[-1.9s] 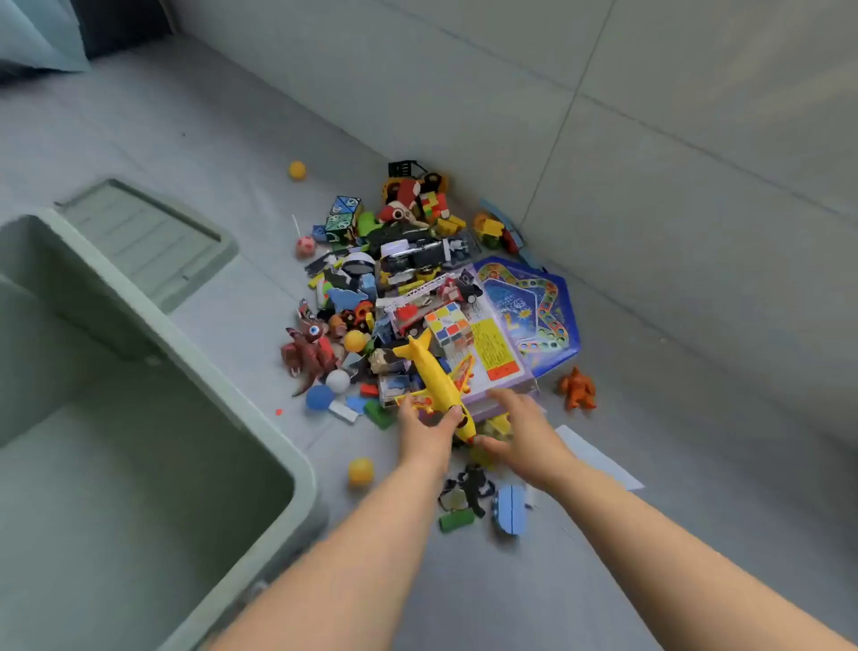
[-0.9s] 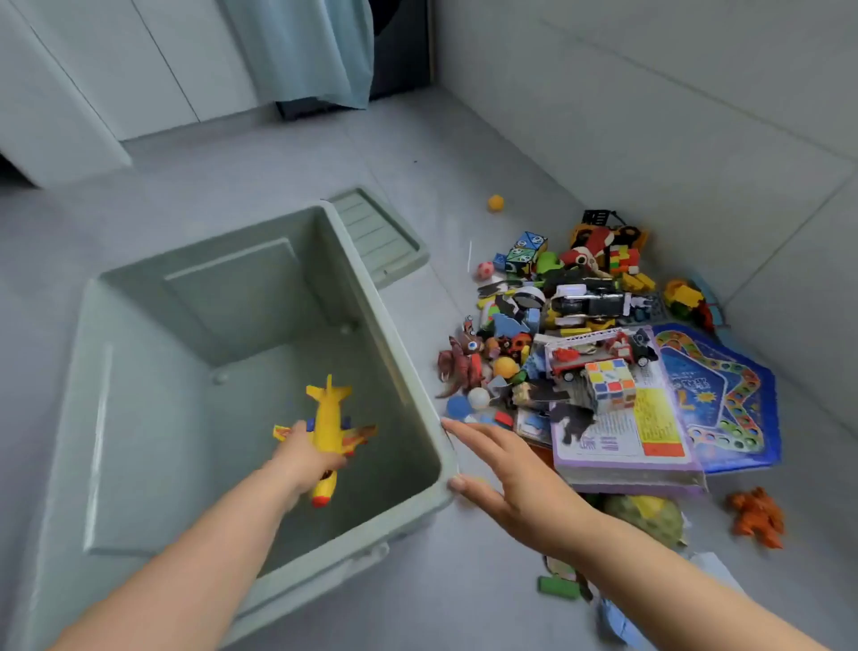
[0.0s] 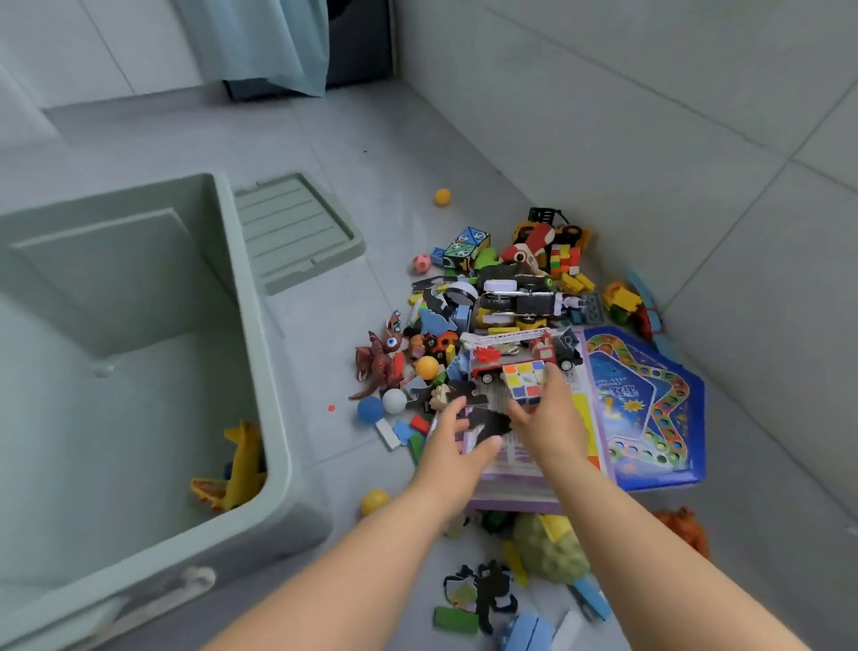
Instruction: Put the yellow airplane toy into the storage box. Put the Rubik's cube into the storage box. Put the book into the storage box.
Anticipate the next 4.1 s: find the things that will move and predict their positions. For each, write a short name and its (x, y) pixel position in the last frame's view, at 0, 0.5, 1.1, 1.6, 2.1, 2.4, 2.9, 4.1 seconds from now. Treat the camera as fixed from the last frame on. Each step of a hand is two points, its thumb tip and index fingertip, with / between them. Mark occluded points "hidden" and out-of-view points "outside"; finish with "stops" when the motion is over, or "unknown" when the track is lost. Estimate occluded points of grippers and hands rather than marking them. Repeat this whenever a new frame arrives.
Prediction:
white-edged Rubik's cube: (526, 381) (72, 335) hidden hidden hidden hidden hidden hidden
purple and white book-like box: (530, 430) (530, 430) (530, 430) (537, 424) (548, 448) (632, 505) (218, 290) (183, 446)
left hand: (502, 432)/(467, 390) (100, 342)/(82, 294) (202, 366)/(181, 330) (528, 449)/(481, 398) (498, 460)/(443, 434) (550, 512)/(547, 532) outside/(37, 362) (541, 577)/(513, 480)
right hand: (507, 398)/(545, 361) (184, 487)/(198, 331) (269, 534)/(255, 456) (595, 463)/(622, 442) (617, 494)/(611, 487) (724, 578)/(713, 579) (153, 341)/(225, 320) (556, 611)/(587, 519)

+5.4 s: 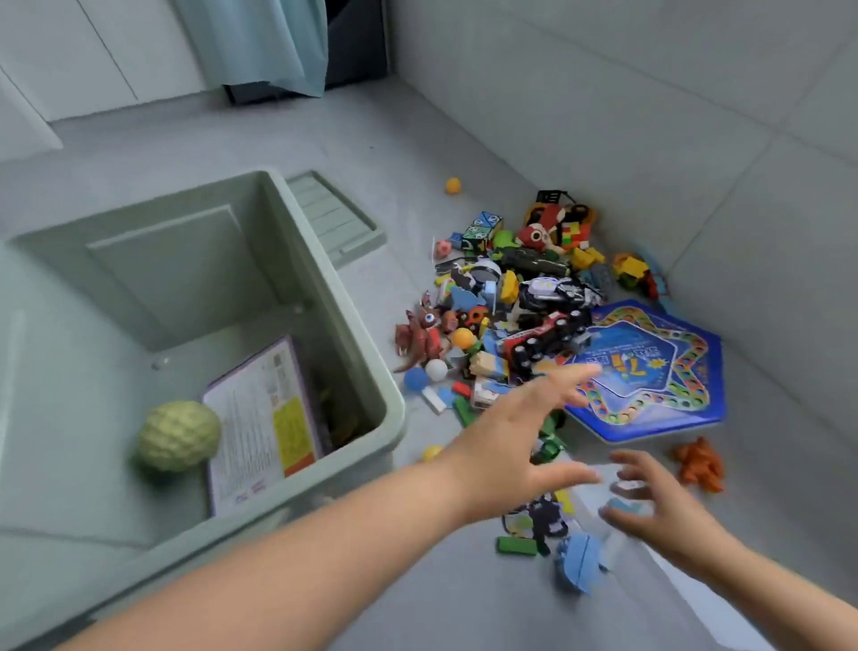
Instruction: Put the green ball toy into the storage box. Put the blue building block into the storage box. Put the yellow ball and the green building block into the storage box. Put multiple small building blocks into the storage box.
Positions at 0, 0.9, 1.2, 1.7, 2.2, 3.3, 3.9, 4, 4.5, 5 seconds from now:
large light blue building block: (581, 561) (575, 526) (607, 421) (290, 400) (175, 529) stops
black patterned puzzle pieces: (536, 521) (539, 504) (579, 379) (231, 450) (194, 484) stops
yellow ball: (433, 454) (433, 454) (433, 454) (433, 454) (433, 454) (212, 387) hidden hidden hidden hidden
flat green block: (516, 545) (516, 545) (516, 545) (516, 545) (516, 545) (312, 384) (213, 498) (213, 498) hidden hidden
bunch of small colored blocks: (630, 513) (630, 513) (630, 513) (630, 513) (630, 513) (630, 513) (630, 513) (630, 513) (608, 513) (606, 524)
left hand: (598, 475)/(597, 363) (564, 520)/(562, 486) (599, 377)/(619, 368) (228, 447)/(205, 394) (576, 485)/(569, 438) (273, 382)/(233, 355) (570, 440)/(556, 380) (619, 469)/(603, 404) (593, 521)/(572, 455) (624, 556)/(596, 481)
right hand: (579, 536)/(601, 465) (571, 541)/(578, 490) (584, 454)/(607, 379) (235, 450)/(236, 354) (561, 528)/(559, 472) (319, 399)/(303, 385) (570, 441)/(569, 421) (627, 497)/(641, 461) (609, 521)/(606, 470) (615, 514)/(610, 501)

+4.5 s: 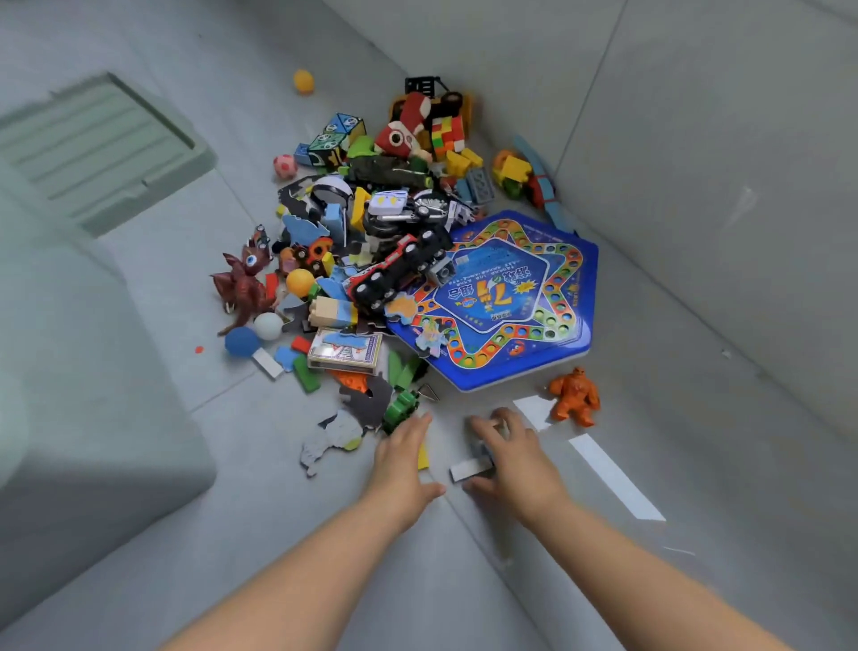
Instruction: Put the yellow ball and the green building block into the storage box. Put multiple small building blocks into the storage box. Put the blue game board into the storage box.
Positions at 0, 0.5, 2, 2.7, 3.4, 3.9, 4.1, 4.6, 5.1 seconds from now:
bunch of small colored blocks: (469, 466) (471, 476) (404, 437) (371, 449) outside outside outside hidden hidden
small green toy vehicle: (401, 408) (401, 408) (401, 408) (401, 408) outside outside outside hidden hidden
blue hexagonal game board: (493, 294) (493, 294) (493, 294) (493, 294) (493, 294) (493, 294) (493, 294) (493, 294) (567, 312)
left hand: (447, 480)/(428, 407) (481, 512)/(459, 431) (383, 413)/(409, 420) (330, 418)/(358, 403) outside outside outside (437, 366)/(448, 380) (502, 370)/(505, 362)
right hand: (466, 476)/(467, 418) (473, 468)/(467, 455) (404, 445)/(394, 413) (410, 403)/(401, 365) outside outside (198, 463)/(158, 469) (543, 344)/(539, 361) (621, 360)/(624, 348)

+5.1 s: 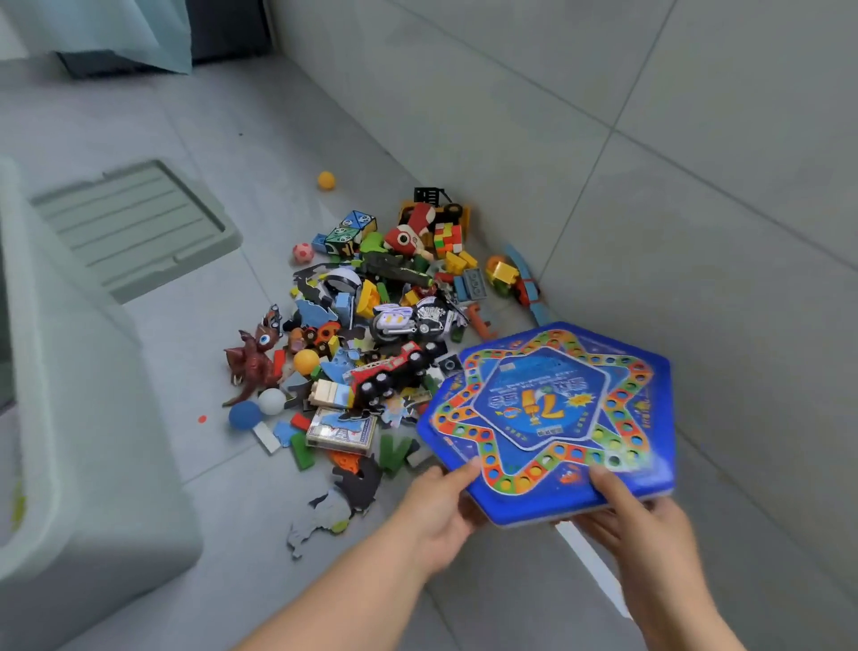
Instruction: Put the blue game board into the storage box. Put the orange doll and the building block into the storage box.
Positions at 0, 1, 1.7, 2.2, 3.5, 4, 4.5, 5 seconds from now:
blue hexagonal game board: (546, 413) outside outside stops
orange action figure: (548, 487) (548, 487) (548, 487) (545, 485) (376, 507) (383, 512) (339, 518) (342, 507)
gray building block: hidden hidden (509, 510) (515, 487) hidden hidden hidden hidden
tan building block: hidden hidden hidden (462, 442) (459, 440) (344, 531) (299, 548) (299, 539)
left hand: (486, 467)/(489, 458) outside (447, 451)/(456, 411) (519, 534)/(499, 470) (327, 459)/(361, 462) (357, 475)/(374, 465) (299, 491)/(325, 479) (301, 472)/(325, 459)
right hand: (588, 469)/(592, 456) outside (544, 554)/(545, 532) (534, 508)/(540, 457) (438, 444)/(450, 415) (407, 441)/(416, 412) (372, 487)/(374, 431) (412, 461)/(407, 438)

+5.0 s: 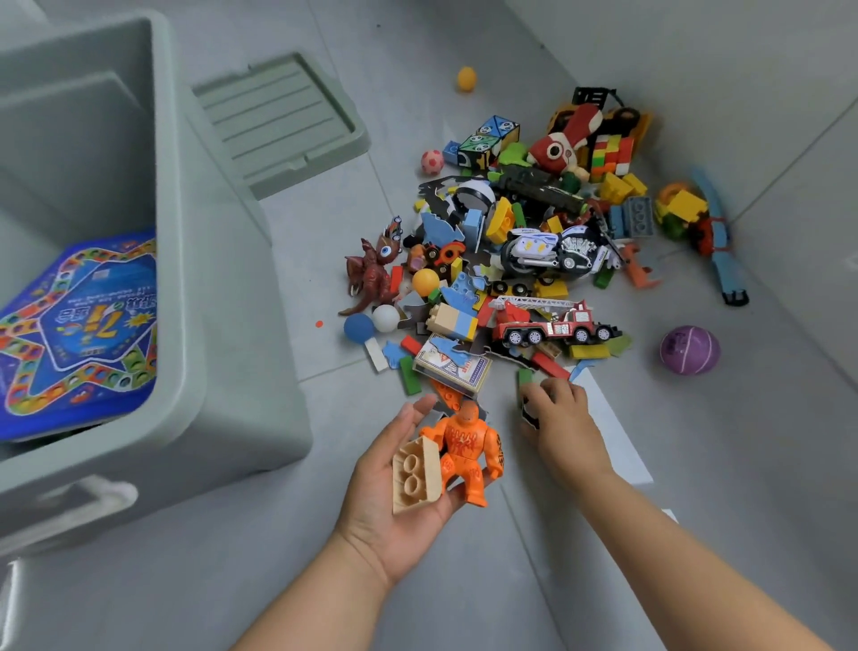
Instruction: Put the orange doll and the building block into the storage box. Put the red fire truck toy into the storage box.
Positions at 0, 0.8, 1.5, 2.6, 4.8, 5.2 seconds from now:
orange action figure: (464, 450) (261, 454) (82, 458) stops
tan building block: (416, 474) outside outside hidden hidden hidden
small puzzle piece with green blocks: (528, 399) outside hidden hidden (19, 475) (19, 475)
red toy fire truck: (550, 323) (550, 323) (550, 323) (510, 370) (76, 338) (108, 341)
flat yellow block: (590, 352) (590, 352) (590, 352) (590, 352) (323, 261) outside
left hand: (427, 402)/(448, 391) outside (340, 391)/(351, 366) (511, 351)/(493, 326) (53, 341)/(29, 344) outside
right hand: (528, 413)/(526, 387) outside (508, 358)/(487, 303) (536, 400)/(541, 364) (297, 310)/(318, 254) (6, 239)/outside

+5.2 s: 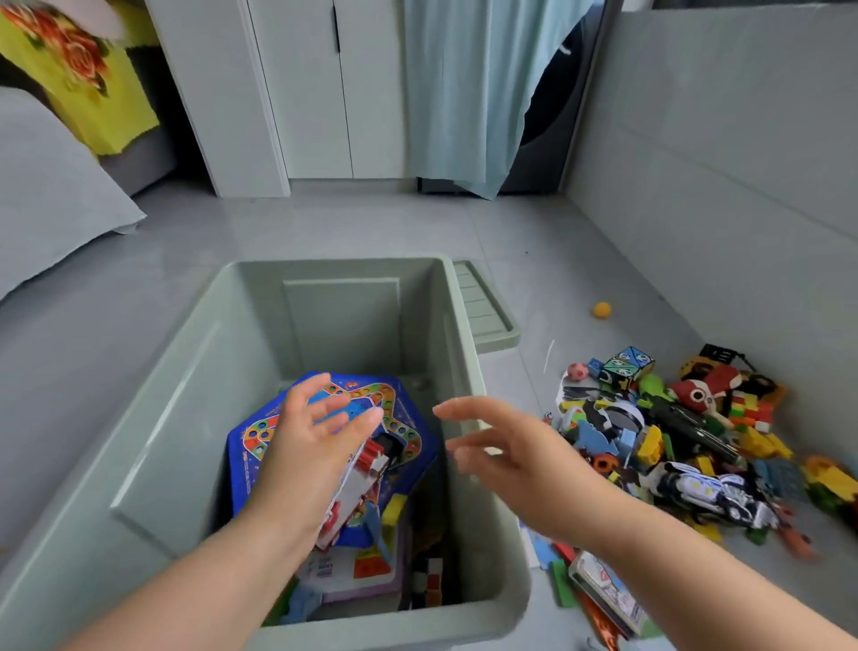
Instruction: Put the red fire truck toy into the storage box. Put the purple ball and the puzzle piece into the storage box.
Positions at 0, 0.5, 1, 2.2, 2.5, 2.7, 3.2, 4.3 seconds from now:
purple ball: outside outside outside (646, 642) (610, 635) (643, 623) (663, 598) (471, 402)
dark puzzle piece: hidden outside outside outside outside (680, 629) (587, 613) hidden
light gray puzzle piece: hidden hidden outside outside outside outside outside (472, 373)
left hand: (381, 406)/(342, 371) outside outside (570, 582)/(589, 606) (534, 578)/(554, 591) (553, 565)/(583, 577) (563, 538)/(606, 567) (414, 369)/(476, 362)
right hand: (455, 444)/(429, 407) outside outside outside/(627, 634) outside/(641, 646) (654, 650)/(688, 612) outside/(631, 634) (455, 436)/(474, 378)

